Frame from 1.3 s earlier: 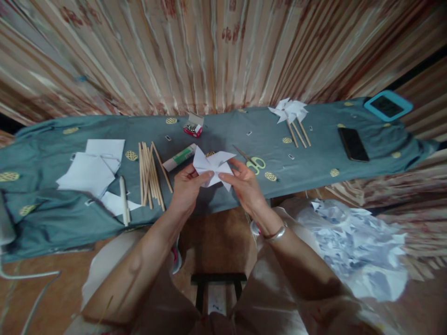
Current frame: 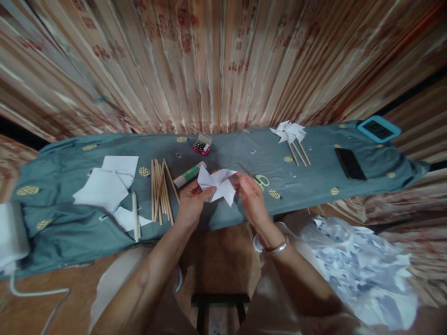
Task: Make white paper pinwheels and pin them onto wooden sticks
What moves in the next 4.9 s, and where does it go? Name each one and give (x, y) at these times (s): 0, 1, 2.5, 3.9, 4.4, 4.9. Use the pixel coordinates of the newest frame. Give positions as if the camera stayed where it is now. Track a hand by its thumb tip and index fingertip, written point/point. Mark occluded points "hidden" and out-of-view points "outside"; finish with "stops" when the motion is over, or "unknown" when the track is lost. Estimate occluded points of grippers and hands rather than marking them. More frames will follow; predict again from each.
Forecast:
white paper pinwheel: (217, 185) (192, 180) (190, 181) (205, 168) (215, 170) (219, 173)
left hand: (219, 187)/(213, 181) (192, 183)/(187, 181) (192, 185)/(187, 180) (207, 171)/(202, 168) (219, 174)/(212, 169) (222, 177)/(215, 171)
right hand: (238, 177)/(234, 174) (198, 145)/(198, 147) (203, 141)/(203, 143) (232, 179)/(230, 182) (228, 187)/(229, 189) (233, 188)/(233, 190)

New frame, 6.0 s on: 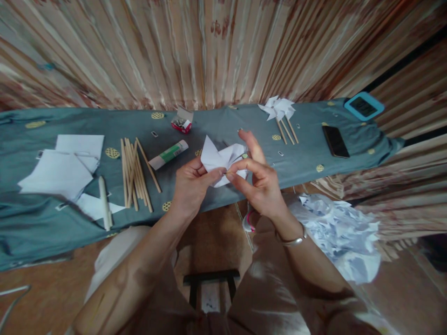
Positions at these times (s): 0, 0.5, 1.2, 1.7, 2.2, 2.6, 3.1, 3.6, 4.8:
white paper pinwheel: (222, 162) (222, 163) (221, 163) (220, 164) (220, 165) (221, 167) (220, 170) stops
left hand: (228, 170)/(221, 162) (231, 170)/(222, 163) (231, 172)/(222, 163) (230, 171)/(221, 163) (226, 168)/(218, 160) (225, 170)/(217, 161) (225, 173)/(218, 169) stops
right hand: (228, 174)/(227, 177) (229, 173)/(230, 176) (228, 172)/(230, 175) (226, 173)/(228, 175) (232, 167)/(236, 148) (229, 166)/(229, 164) (220, 177)/(225, 175) stops

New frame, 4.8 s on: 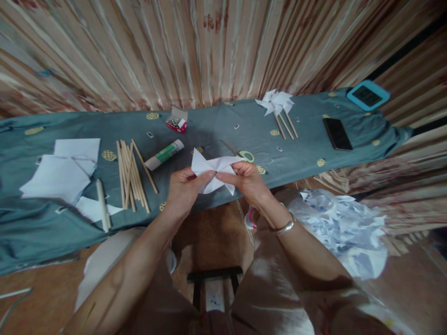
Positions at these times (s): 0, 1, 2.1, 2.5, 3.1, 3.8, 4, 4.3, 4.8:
white paper pinwheel: (215, 172) (215, 171) (208, 173) (208, 173) (208, 174) (191, 183) (183, 183) (177, 183) (166, 185)
metal thumbtack: (216, 173) (215, 172) (208, 175) (208, 175) (208, 176) (191, 185) (182, 186) (176, 184) (166, 188)
left hand: (218, 172)/(213, 171) (218, 173)/(212, 168) (212, 175)/(207, 171) (212, 174)/(207, 172) (212, 175)/(207, 173) (193, 184)/(191, 181) (186, 185)/(184, 182) (176, 187)/(176, 180) (167, 190)/(168, 183)
right hand: (211, 178)/(218, 175) (216, 171)/(219, 174) (207, 176)/(208, 173) (206, 177)/(208, 174) (206, 179)/(209, 176) (188, 187)/(193, 185) (180, 187)/(185, 183) (173, 186)/(178, 182) (163, 191)/(170, 186)

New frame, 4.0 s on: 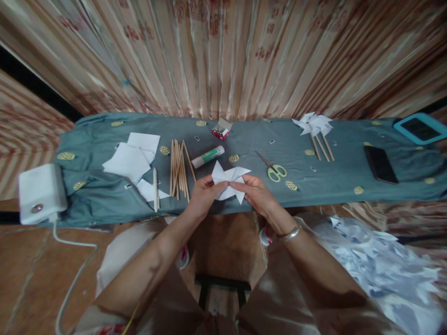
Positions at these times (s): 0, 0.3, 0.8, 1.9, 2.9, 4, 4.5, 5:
white paper pinwheel: (229, 181) (223, 180) (215, 181) (233, 175) (247, 179) (238, 199) stops
metal thumbtack: (228, 183) (223, 181) (214, 182) (233, 175) (247, 180) hidden hidden hidden
wooden stick: hidden hidden hidden hidden (194, 174) (232, 211) (231, 215) (231, 216)
left hand: (234, 183)/(228, 181) (225, 183)/(221, 178) (217, 184)/(215, 179) (178, 168)/(180, 163) (197, 178)/(198, 175) (233, 213)/(234, 218) stops
right hand: (229, 184)/(228, 182) (222, 182)/(222, 180) (214, 184)/(215, 182) (234, 176)/(233, 175) (249, 180)/(248, 178) (250, 199)/(241, 197) stops

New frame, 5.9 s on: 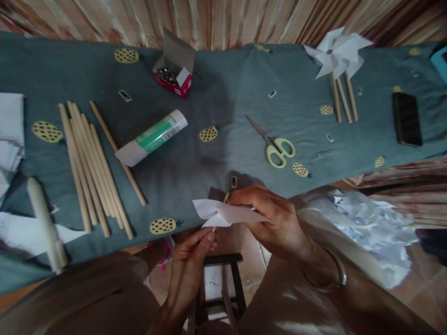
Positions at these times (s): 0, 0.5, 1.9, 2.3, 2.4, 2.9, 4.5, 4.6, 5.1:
white paper pinwheel: (224, 213) (225, 211) (221, 190) (222, 187) (222, 185) (221, 187) (220, 191) (221, 191) (226, 191)
wooden stick: (214, 230) (213, 230) (218, 254) (220, 257) (219, 258) (223, 256) (228, 255) (226, 257) (226, 267)
left hand: (215, 232)/(214, 229) (215, 233)/(215, 229) (230, 247)/(221, 234) (230, 255)/(223, 238) (231, 256)/(224, 239) (235, 255)/(227, 237) (238, 252)/(229, 238) (237, 254)/(228, 239) (242, 267)/(230, 243)
right hand: (237, 208)/(230, 209) (238, 207)/(230, 208) (225, 192)/(220, 188) (221, 191)/(228, 190) (222, 190)/(226, 189) (226, 190)/(231, 189) (222, 197)/(224, 189) (220, 199)/(227, 193) (242, 173)/(238, 179)

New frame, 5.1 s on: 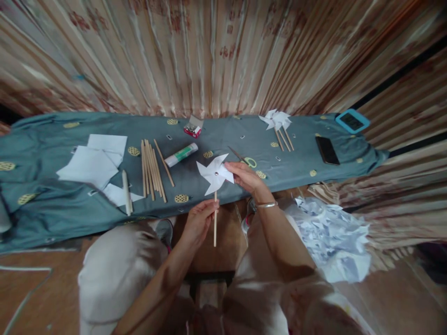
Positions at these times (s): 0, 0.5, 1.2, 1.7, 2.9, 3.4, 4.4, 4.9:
white paper pinwheel: (216, 173) (218, 133) (213, 131) (221, 136) (219, 137) (220, 136) (219, 136) (226, 141)
metal thumbtack: (217, 173) (218, 133) (213, 131) (221, 136) (219, 137) (220, 137) (219, 136) (226, 140)
wooden stick: (215, 210) (219, 173) (214, 165) (216, 167) (215, 168) (215, 169) (214, 168) (217, 171)
left hand: (222, 205)/(218, 203) (227, 165)/(222, 165) (218, 162)/(215, 161) (223, 166)/(217, 166) (220, 168)/(215, 167) (221, 168)/(216, 167) (220, 167)/(215, 167) (223, 170)/(218, 170)
right hand: (222, 164)/(223, 173) (233, 157)/(225, 169) (209, 174)/(213, 180) (253, 138)/(250, 143) (228, 148)/(231, 151) (225, 149)/(227, 157) (241, 141)/(239, 153) (241, 144)/(242, 147)

